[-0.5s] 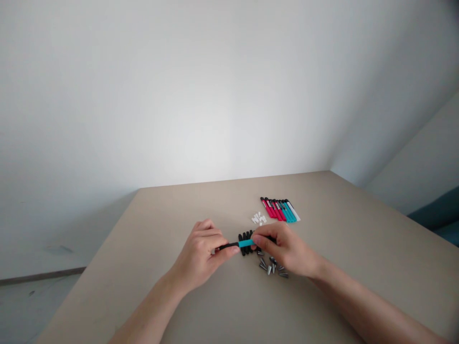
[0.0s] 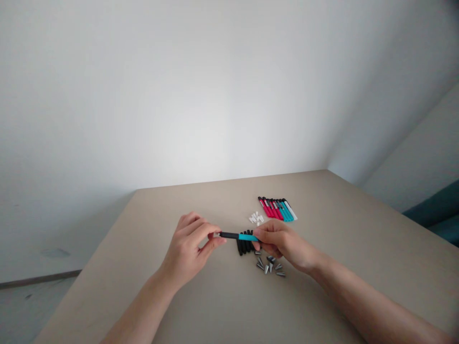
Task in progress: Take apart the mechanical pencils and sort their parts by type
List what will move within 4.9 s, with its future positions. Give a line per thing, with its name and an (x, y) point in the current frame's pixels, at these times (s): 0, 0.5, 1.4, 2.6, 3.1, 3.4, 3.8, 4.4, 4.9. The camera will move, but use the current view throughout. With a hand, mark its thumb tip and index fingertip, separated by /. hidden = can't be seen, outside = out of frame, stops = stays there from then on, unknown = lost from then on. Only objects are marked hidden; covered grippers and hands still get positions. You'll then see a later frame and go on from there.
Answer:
turquoise mechanical pencil with black grip: (244, 237) (247, 247) (246, 251) (242, 235) (239, 239) (235, 242) (238, 241) (234, 246) (233, 244)
left hand: (221, 237)/(221, 235) (228, 250)/(224, 249) (224, 248)/(219, 261) (231, 238)/(231, 233) (227, 236)/(226, 254) (223, 236)/(221, 261) (230, 243)/(230, 254) (218, 238)/(222, 250) (219, 243)/(222, 256)
right hand: (251, 234)/(257, 251) (257, 241)/(266, 255) (256, 246)/(272, 261) (252, 221)/(259, 245) (250, 231)/(259, 245) (250, 235)/(252, 244) (250, 233)/(253, 243) (243, 242)/(257, 266) (243, 236)/(248, 255)

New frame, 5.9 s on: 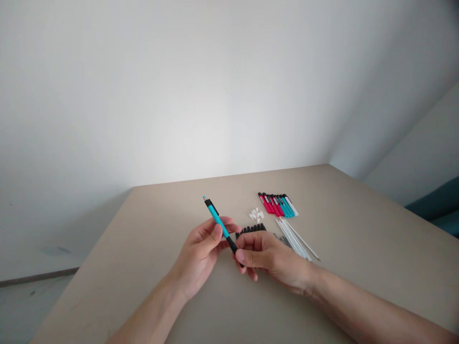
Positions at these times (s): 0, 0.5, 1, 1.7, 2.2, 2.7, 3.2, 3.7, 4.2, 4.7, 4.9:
turquoise mechanical pencil with black grip: (224, 231) (221, 230) (225, 233) (233, 242) (227, 237) (229, 245) (226, 249) (230, 250) (226, 245) (232, 249) (233, 250)
left hand: (224, 226)/(232, 222) (222, 222)/(225, 223) (227, 229)/(230, 229) (228, 234)/(231, 231) (223, 226)/(223, 226) (228, 231)/(228, 232) (223, 229)/(215, 207) (231, 233)/(223, 218) (222, 227)/(219, 226) (229, 234)/(224, 231) (229, 235)/(224, 234)
right hand: (233, 255)/(241, 265) (235, 265)/(238, 264) (236, 252)/(236, 261) (237, 246)/(247, 266) (238, 255)/(236, 275) (230, 263)/(233, 285) (233, 262)/(230, 293) (230, 274)/(238, 285) (235, 248)/(229, 273) (239, 256)/(239, 282) (238, 255)/(242, 280)

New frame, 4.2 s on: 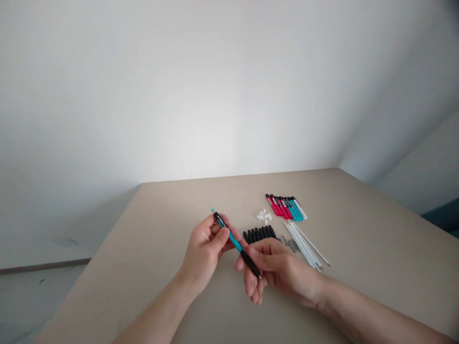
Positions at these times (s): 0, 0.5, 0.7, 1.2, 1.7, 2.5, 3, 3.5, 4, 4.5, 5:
turquoise mechanical pencil with black grip: (237, 245) (243, 250) (243, 251) (241, 249) (238, 246) (240, 244) (241, 251) (245, 257) (244, 253) (246, 257) (246, 246)
left hand: (232, 226)/(229, 226) (240, 234)/(234, 231) (240, 235)/(234, 234) (239, 233)/(233, 233) (236, 229)/(229, 230) (241, 230)/(230, 233) (242, 232)/(238, 236) (238, 236)/(238, 235) (230, 232)/(232, 232) (229, 233)/(239, 234) (231, 229)/(224, 208)
right hand: (246, 249)/(238, 273) (250, 256)/(250, 283) (249, 256)/(253, 280) (246, 257)/(250, 279) (248, 257)/(244, 287) (242, 258)/(252, 278) (243, 267)/(246, 291) (257, 261)/(251, 300) (247, 274)/(258, 281) (263, 291)/(266, 281) (246, 254)/(260, 271)

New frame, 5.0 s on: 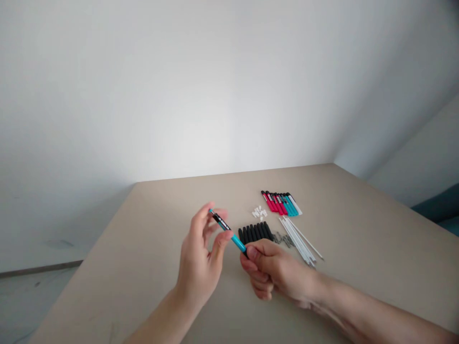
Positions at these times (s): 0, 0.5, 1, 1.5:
turquoise mechanical pencil with black grip: (240, 245) (243, 257) (237, 242) (235, 241)
left hand: (224, 228)/(217, 206) (231, 251)/(230, 259) (229, 242)/(230, 248) (237, 247)/(237, 246)
right hand: (240, 253)/(255, 269) (250, 265)/(262, 272) (246, 240)/(244, 251) (248, 238)/(242, 238)

